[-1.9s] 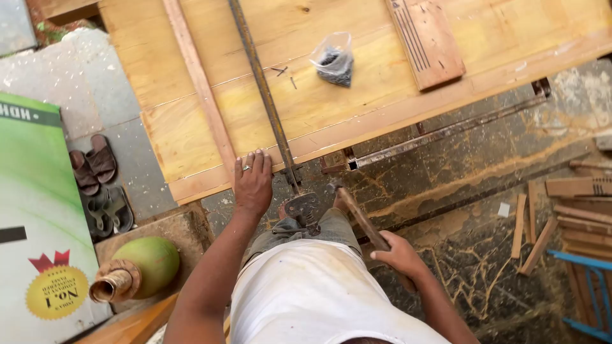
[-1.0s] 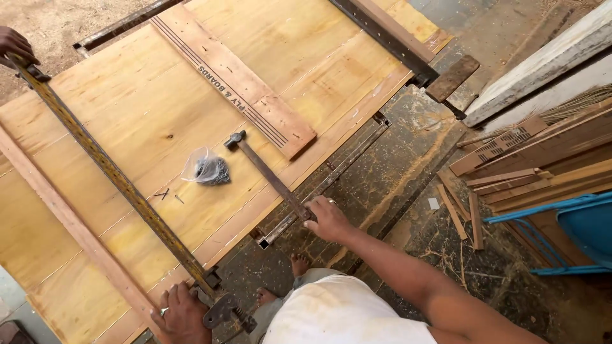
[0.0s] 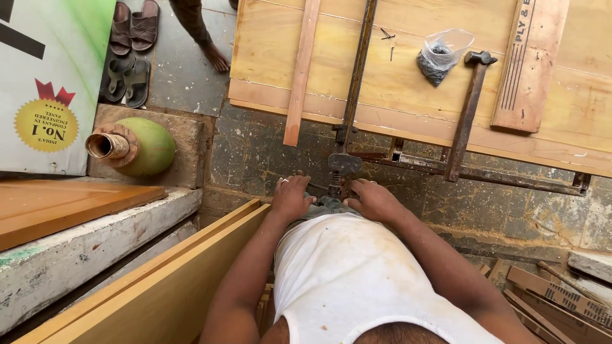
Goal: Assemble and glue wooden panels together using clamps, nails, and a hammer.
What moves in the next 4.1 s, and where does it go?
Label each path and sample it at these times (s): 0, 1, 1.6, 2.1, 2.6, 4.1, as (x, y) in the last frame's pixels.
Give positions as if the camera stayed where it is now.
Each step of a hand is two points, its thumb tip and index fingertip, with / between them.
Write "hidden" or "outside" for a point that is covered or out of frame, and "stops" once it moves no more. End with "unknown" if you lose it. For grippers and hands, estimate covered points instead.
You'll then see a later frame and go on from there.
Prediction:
rusty yellow bar clamp: (356, 86) (370, 54) (366, 51) (365, 71) stops
left hand: (314, 197)/(308, 176) (319, 187)/(316, 178) (321, 186)/(323, 182) unknown
right hand: (346, 204)/(351, 190) (346, 204)/(352, 192) (360, 211)/(366, 202) (401, 234)/(417, 218) (428, 332)/(430, 332) outside

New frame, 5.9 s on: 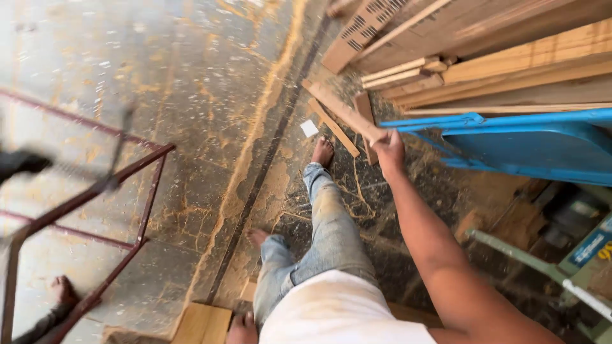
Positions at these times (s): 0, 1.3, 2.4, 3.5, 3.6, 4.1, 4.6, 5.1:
short narrow wooden strip with nails: (346, 113) outside outside outside stops
left hand: (248, 312)/(243, 313) outside outside outside outside outside outside outside
right hand: (370, 141)/(379, 134) outside outside outside outside outside outside outside

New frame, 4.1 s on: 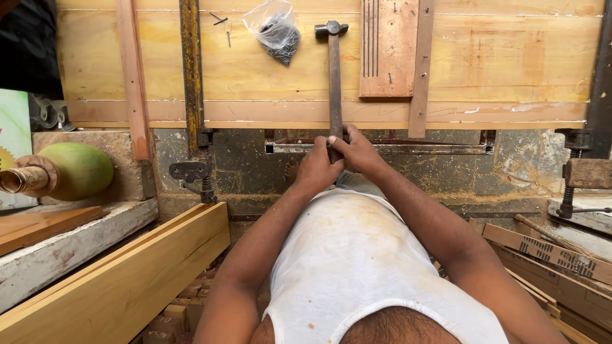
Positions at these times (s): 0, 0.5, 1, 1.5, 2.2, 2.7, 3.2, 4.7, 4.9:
hammer with wooden handle: (335, 88) (324, 91) (321, 90) (316, 92) (332, 85) (325, 89) (390, 116) (433, 154) (432, 153)
left hand: (343, 161)/(326, 144) (336, 161)/(320, 145) (334, 154)/(318, 140) (334, 154)/(318, 142) (339, 153)/(316, 143) (336, 154)/(322, 140) (385, 183)/(379, 171) (410, 70)/(433, 29) (419, 62)/(434, 29)
right hand: (331, 139)/(334, 132) (337, 148)/(338, 140) (341, 152)/(343, 146) (352, 155)/(353, 149) (372, 159)/(370, 154) (360, 166)/(360, 159) (391, 149)/(390, 143) (432, 176)/(429, 177) (428, 179)/(426, 180)

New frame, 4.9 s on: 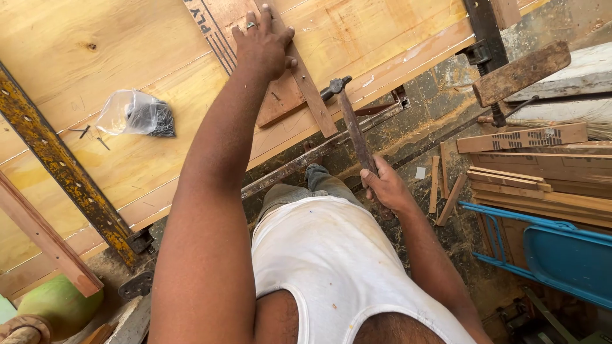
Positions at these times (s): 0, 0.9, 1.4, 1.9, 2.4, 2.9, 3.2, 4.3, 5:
hammer with wooden handle: (357, 139) (437, 173) (424, 164) (421, 172) (411, 197) (345, 154) (351, 148) (371, 161) (366, 148)
left hand: (297, 66)/(292, 28) (300, 79)/(293, 32) (301, 79)/(292, 30) (299, 81)/(293, 32) (300, 80)/(292, 32) (300, 80)/(292, 30) (295, 79)/(290, 20) (262, 166)/(233, 137) (264, 166)/(230, 133)
right hand: (361, 171)/(362, 170) (385, 199)/(393, 196) (381, 196)/(383, 199) (374, 190)/(380, 196) (368, 192)/(371, 193) (353, 184)/(364, 182) (352, 180)/(363, 176) (375, 168)/(390, 150) (370, 156)/(393, 148)

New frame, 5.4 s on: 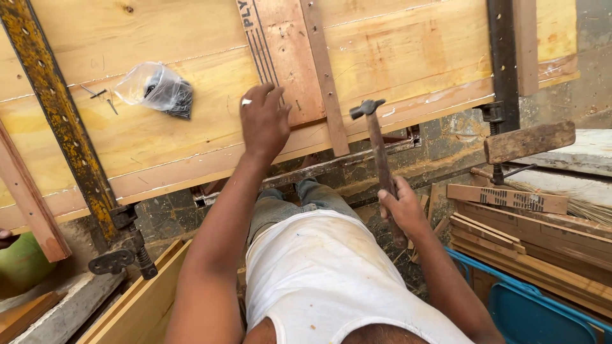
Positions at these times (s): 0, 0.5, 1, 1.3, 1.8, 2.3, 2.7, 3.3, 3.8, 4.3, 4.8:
hammer with wooden handle: (381, 162) (382, 123) (402, 115) (364, 119) (376, 99) (383, 107) (369, 121) (369, 119) (499, 54) (494, 44) (506, 59)
left hand: (289, 110)/(279, 90) (309, 71)/(317, 53) stops
right hand: (380, 192)/(384, 180) (379, 165)/(396, 128) (401, 160)/(409, 151) (383, 148)/(391, 144) (385, 143)/(393, 141) (384, 146)/(393, 143) (380, 153)/(391, 152) (380, 157)/(391, 155) (402, 108)/(405, 104) (393, 101)/(400, 92) (390, 93)/(393, 92)

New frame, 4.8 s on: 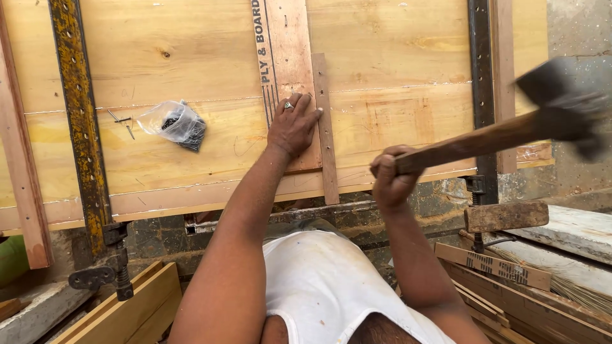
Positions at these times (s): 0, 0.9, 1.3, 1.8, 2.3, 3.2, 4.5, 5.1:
hammer with wooden handle: (478, 141) (392, 103) (367, 149) (363, 122) (363, 150) (413, 123) (360, 201) (363, 167)
left hand: (311, 123)/(319, 111) (315, 124)/(320, 111) (314, 124)/(321, 113) (311, 131)/(321, 120) (306, 125)/(305, 114) (302, 118)/(305, 110) (281, 211)/(276, 195) (205, 275)/(199, 266)
right hand: (378, 153)/(381, 153) (362, 152)/(377, 146) (370, 184)/(380, 183) (366, 166)/(377, 165) (375, 194)/(380, 188) (417, 187)/(426, 148) (350, 240)/(358, 223) (356, 199)/(371, 188)

